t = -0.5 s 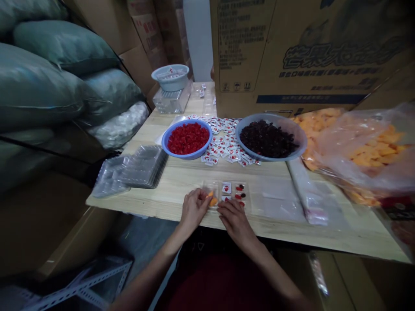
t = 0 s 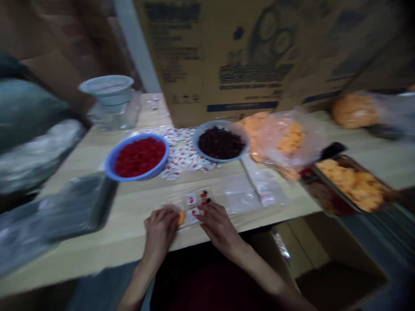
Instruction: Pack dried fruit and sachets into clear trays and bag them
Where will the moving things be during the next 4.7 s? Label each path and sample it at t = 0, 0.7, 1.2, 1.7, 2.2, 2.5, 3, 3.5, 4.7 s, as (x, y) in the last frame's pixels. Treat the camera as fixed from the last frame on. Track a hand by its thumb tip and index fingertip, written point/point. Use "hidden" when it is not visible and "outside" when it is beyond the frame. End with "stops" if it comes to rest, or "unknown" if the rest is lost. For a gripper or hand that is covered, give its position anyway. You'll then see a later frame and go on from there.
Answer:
orange fruit piece: hidden hidden (209, 190) (175, 203) (182, 210) (182, 208) stops
left hand: (179, 218)/(181, 215) (187, 204)/(187, 199) (208, 196)/(206, 185) (173, 208)/(176, 207) (184, 204)/(180, 207) (177, 210)/(178, 208) (168, 203)/(174, 196) (103, 202)/(103, 199) (102, 212)/(108, 216)
right hand: (207, 224)/(197, 218) (354, 175)/(354, 171) (211, 193)/(211, 188) (189, 205)/(182, 201) (187, 203)/(183, 204) (185, 208)/(181, 211) (188, 197)/(183, 195) (193, 222)/(190, 202) (181, 211)/(176, 202)

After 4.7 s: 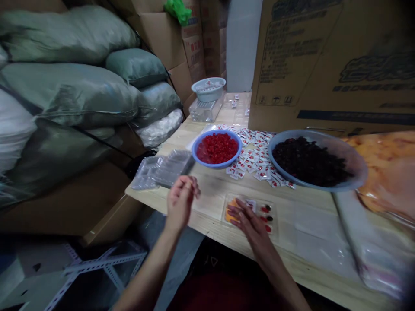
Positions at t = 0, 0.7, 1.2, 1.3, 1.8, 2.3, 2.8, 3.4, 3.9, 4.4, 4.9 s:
clear compartment tray: (250, 215) (249, 214) (251, 214) (249, 216) (250, 226) (260, 232) (244, 214) (252, 211) (277, 222) (283, 232) (286, 237)
orange fruit piece: (230, 217) (232, 215) (233, 215) (231, 215) (230, 222) (237, 235) (227, 223) (235, 221) (258, 229) (262, 239) (265, 242)
orange fruit piece: (233, 206) (234, 205) (235, 205) (234, 206) (233, 211) (240, 217) (226, 209) (233, 207) (255, 214) (261, 221) (263, 224)
clear tray lid: (196, 186) (250, 214) (251, 213) (250, 215) (250, 225) (261, 231) (245, 215) (253, 211) (278, 222) (285, 233) (288, 237)
clear plastic sleeve bag: hidden hidden hidden hidden hidden hidden (321, 233) (331, 237) (335, 240) (334, 240) (340, 243)
left hand: (191, 183)/(192, 188) (228, 204)/(227, 195) (232, 200)/(231, 192) (230, 200)/(230, 193) (231, 212)/(227, 203) (249, 226)/(250, 219) (238, 216)/(236, 208) (244, 212)/(242, 204) (270, 221)/(265, 211) (278, 231)/(272, 223) (279, 233)/(273, 225)
right hand: (243, 214)/(237, 201) (273, 217)/(276, 201) (276, 217)/(275, 203) (275, 220)/(274, 204) (276, 229)/(283, 210) (288, 231)/(290, 213) (302, 235)/(306, 233) (304, 232)/(313, 242) (324, 237)/(326, 244) (316, 231)/(311, 231) (319, 243)/(314, 242)

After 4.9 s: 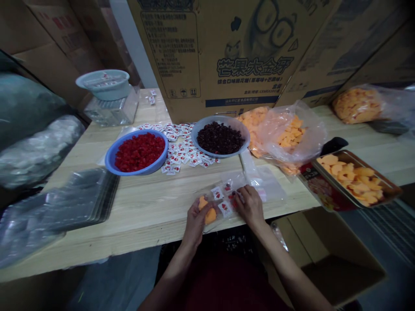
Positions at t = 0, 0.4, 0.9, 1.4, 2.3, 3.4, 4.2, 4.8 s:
clear compartment tray: (219, 202) (221, 199) (220, 197) (207, 198) (214, 205) (221, 206) (220, 204) (223, 198)
orange fruit piece: (210, 216) (212, 212) (209, 211) (200, 214) (206, 221) (213, 220) (211, 218) (215, 213)
orange fruit piece: (203, 203) (204, 199) (202, 198) (191, 203) (198, 209) (205, 207) (203, 206) (207, 201)
clear tray lid: (219, 202) (221, 199) (220, 197) (207, 198) (214, 205) (221, 206) (220, 204) (223, 198)
clear plastic sleeve bag: (246, 187) (246, 186) (246, 187) (243, 186) (238, 192) (239, 190) (244, 191) (246, 189)
left hand: (212, 203)/(209, 199) (213, 200)/(211, 197) (212, 199)/(209, 195) (199, 203)/(196, 197) (206, 211)/(203, 203) (214, 208)/(213, 204) (213, 206)/(211, 204) (215, 201)/(213, 199)
right hand: (238, 193)/(236, 195) (241, 198)/(237, 199) (242, 195)/(244, 189) (241, 193)/(239, 196) (230, 178)/(230, 183) (224, 191)/(222, 195) (244, 203)/(245, 201) (256, 200)/(253, 197)

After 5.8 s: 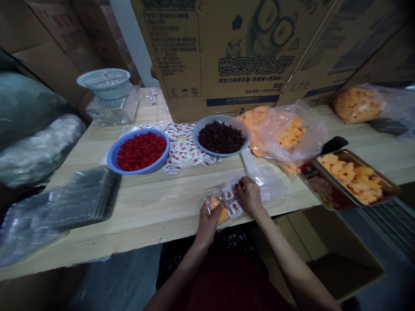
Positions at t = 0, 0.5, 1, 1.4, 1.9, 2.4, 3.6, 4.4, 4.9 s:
clear compartment tray: (230, 202) (230, 212) (212, 209) (188, 203) (195, 205) (210, 213) (210, 212) (218, 209) (222, 205)
orange fruit piece: (223, 216) (220, 228) (201, 227) (181, 224) (191, 223) (202, 231) (198, 225) (208, 222) (213, 220)
orange fruit piece: (215, 203) (212, 213) (193, 212) (170, 214) (180, 216) (192, 219) (192, 213) (200, 209) (205, 209)
clear tray lid: (230, 202) (230, 212) (212, 209) (188, 203) (195, 205) (210, 213) (210, 212) (218, 209) (222, 205)
clear plastic sleeve bag: (254, 188) (250, 194) (241, 193) (232, 189) (235, 193) (235, 198) (234, 203) (235, 196) (236, 193)
left hand: (222, 203)/(221, 199) (221, 217)/(217, 207) (201, 214)/(198, 205) (178, 211)/(174, 203) (187, 215)/(183, 208) (201, 219)/(198, 211) (200, 216)/(198, 206) (209, 209)/(206, 206) (213, 207)/(211, 203)
right hand: (241, 185)/(238, 187) (245, 193)/(241, 191) (239, 186)/(236, 185) (222, 185)/(220, 186) (227, 190)/(226, 191) (227, 190)/(226, 190) (224, 183)/(226, 185) (220, 191)/(219, 193) (237, 207)/(234, 211)

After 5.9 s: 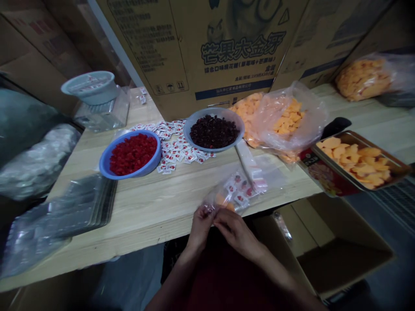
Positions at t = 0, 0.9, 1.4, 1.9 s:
clear compartment tray: (233, 193) (217, 202) (209, 207) (208, 209)
orange fruit piece: (228, 207) (211, 220) (202, 226) (202, 227)
orange fruit piece: (220, 200) (204, 211) (197, 217) (197, 218)
clear tray lid: (233, 193) (217, 202) (209, 207) (208, 209)
clear plastic sleeve bag: (233, 192) (217, 202) (209, 207) (208, 209)
left hand: (219, 210)/(217, 209) (193, 221)/(187, 215) (177, 232)/(175, 227) (179, 241)/(176, 236)
right hand: (216, 224)/(215, 230) (215, 230)/(202, 217) (213, 231)/(199, 218) (212, 230)/(203, 215)

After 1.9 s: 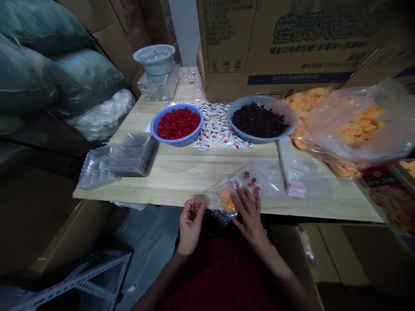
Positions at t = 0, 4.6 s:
left hand: (205, 209)/(203, 203) (95, 161)/(100, 163)
right hand: (235, 212)/(232, 195) (219, 194)/(214, 186)

